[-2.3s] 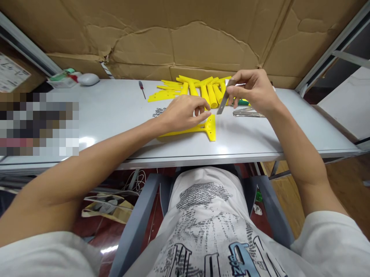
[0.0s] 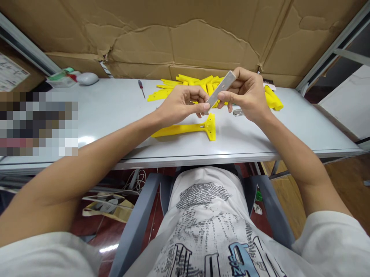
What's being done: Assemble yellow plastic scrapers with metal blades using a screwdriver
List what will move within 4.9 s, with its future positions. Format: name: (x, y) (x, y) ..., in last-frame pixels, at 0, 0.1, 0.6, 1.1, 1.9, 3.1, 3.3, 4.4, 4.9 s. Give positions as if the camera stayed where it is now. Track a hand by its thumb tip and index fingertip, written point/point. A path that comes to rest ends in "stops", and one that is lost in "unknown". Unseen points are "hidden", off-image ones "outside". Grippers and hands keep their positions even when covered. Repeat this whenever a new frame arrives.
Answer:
yellow plastic scraper handle: (185, 129) (185, 129) (185, 129) (185, 129) (185, 130) (197, 124) stops
flat metal blade: (220, 91) (221, 92) (216, 95) (215, 96) (221, 119) (219, 124) stops
yellow plastic clamp plate: (159, 96) (159, 96) (159, 96) (159, 96) (159, 96) (161, 95) (161, 95) (212, 117) (210, 114)
left hand: (218, 107)/(206, 108) (218, 107)/(205, 108) (201, 95)/(194, 102) (199, 93)/(192, 96) (207, 134)/(211, 113) (186, 94)/(179, 91) (175, 101)/(163, 92) (210, 120)/(214, 124) (212, 116)/(215, 119)
right hand: (209, 96)/(223, 84) (210, 98)/(223, 82) (212, 107)/(220, 89) (205, 104)/(213, 86) (214, 120)/(215, 102) (215, 124)/(213, 106) (214, 123)/(213, 106) (215, 122)/(216, 104) (212, 122)/(220, 103)

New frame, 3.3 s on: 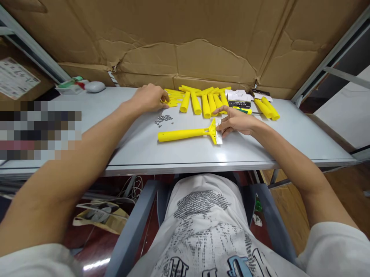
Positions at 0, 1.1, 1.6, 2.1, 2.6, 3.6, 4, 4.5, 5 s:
yellow plastic scraper handle: (189, 134) (189, 134) (189, 134) (189, 134) (199, 131) (189, 129) (188, 127) (165, 100) (155, 94)
flat metal blade: (219, 132) (219, 131) (217, 131) (217, 130) (217, 129) (215, 121) (214, 117) (189, 79) (173, 69)
yellow plastic clamp plate: (164, 104) (213, 127) (211, 125) (212, 127) (212, 128) (209, 121) (207, 117) (183, 81) (168, 72)
left hand: (177, 109)/(166, 101) (210, 128)/(214, 132) (212, 125)/(215, 128) (212, 124)/(215, 111) (212, 127)/(213, 116) (216, 125)/(207, 117) (217, 121)/(206, 121) (197, 85)/(182, 92) (179, 69)/(165, 77)
right hand: (214, 131)/(213, 115) (215, 131)/(216, 113) (212, 131)/(220, 112) (210, 128)/(214, 121) (206, 126)/(213, 120) (201, 115)/(213, 106) (201, 114)/(214, 114) (209, 113)/(212, 118) (173, 120)/(174, 119)

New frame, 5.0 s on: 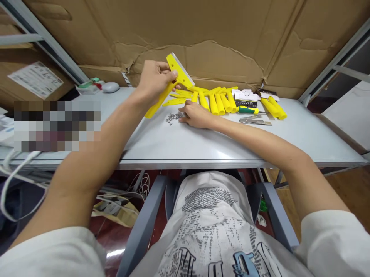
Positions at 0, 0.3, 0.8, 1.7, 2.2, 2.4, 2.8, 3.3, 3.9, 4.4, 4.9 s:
yellow plastic scraper handle: (166, 92) (166, 95) (167, 98) (168, 98) (169, 99) (169, 99) (169, 100) (179, 106) (195, 116) (199, 121) (200, 121)
flat metal blade: (183, 68) (187, 72) (187, 74) (189, 77) (190, 78) (190, 78) (190, 79) (202, 89) (221, 103) (224, 110) (225, 109)
yellow plastic clamp plate: (179, 72) (182, 75) (182, 76) (184, 79) (185, 80) (185, 80) (186, 81) (197, 92) (215, 104) (219, 110) (218, 108)
left hand: (190, 68)/(175, 76) (192, 77)/(183, 78) (194, 77)/(182, 81) (199, 79)/(186, 81) (199, 80)/(187, 82) (199, 80)/(186, 83) (200, 80)/(186, 85) (208, 93)/(197, 96) (221, 108)/(207, 99) (223, 115)/(207, 107) (225, 115)/(208, 106)
right hand: (181, 118)/(182, 117) (185, 115)/(181, 119) (186, 116)/(176, 114) (187, 116)/(182, 116) (194, 117)/(190, 122) (188, 117)/(184, 123) (185, 119)/(184, 127) (220, 128)/(217, 132) (211, 97)/(217, 97) (210, 100)/(223, 104) (209, 108)/(220, 98)

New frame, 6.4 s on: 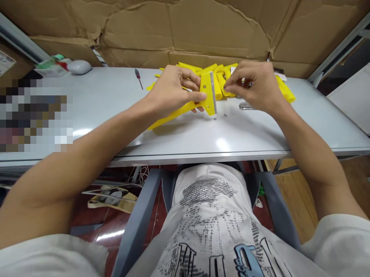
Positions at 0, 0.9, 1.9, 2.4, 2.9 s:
yellow plastic scraper handle: (183, 110) (191, 100) (180, 104) (181, 103) hidden
green and yellow screwdriver: (250, 92) (250, 92) (249, 92) (249, 92) (260, 48)
small metal screw: (224, 89) (212, 91) hidden hidden hidden
left hand: (217, 101)/(198, 88) (233, 99)/(206, 91) (210, 99)/(208, 95) (210, 94)/(203, 97) unknown
right hand: (215, 91)/(223, 95) (205, 87)/(212, 95) (206, 97)/(213, 89) (251, 96)/(242, 88) (254, 43)/outside

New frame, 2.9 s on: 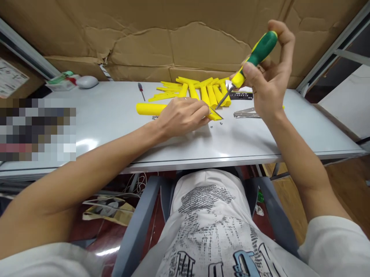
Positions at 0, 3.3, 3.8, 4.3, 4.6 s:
green and yellow screwdriver: (247, 68) (232, 90) (229, 88) (227, 86) (255, 68)
right hand: (241, 65)/(263, 26) (225, 58)/(229, 70) unknown

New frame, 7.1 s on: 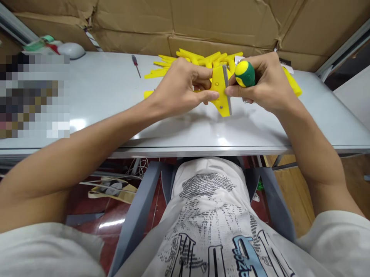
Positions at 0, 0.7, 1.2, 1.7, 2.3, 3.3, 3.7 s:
yellow plastic scraper handle: (192, 92) (187, 111) (178, 117) (180, 114) (183, 112) (191, 99) (188, 114)
flat metal blade: (227, 90) (214, 107) (217, 119) (217, 117) (218, 117) (225, 112) (222, 108)
yellow plastic clamp plate: (220, 91) (209, 109) (211, 119) (211, 117) (212, 117) (220, 110) (217, 110)
green and yellow screwdriver: (246, 77) (261, 48) (247, 62) (238, 75) (237, 74) (234, 67) (236, 65)
small metal screw: (217, 84) (211, 102) (208, 112) (208, 109) (210, 110) hidden hidden
left hand: (225, 97)/(214, 100) (211, 108)/(207, 91) (205, 124)/(202, 112) (202, 119)/(199, 115) (204, 120)/(201, 114) (211, 111)/(210, 108) (208, 108)/(205, 114)
right hand: (210, 96)/(236, 91) (245, 41)/(250, 37) (230, 46)/(243, 53) (210, 65)/(232, 66) (211, 62)/(231, 66) (226, 91)/(228, 27) (220, 82)/(230, 30)

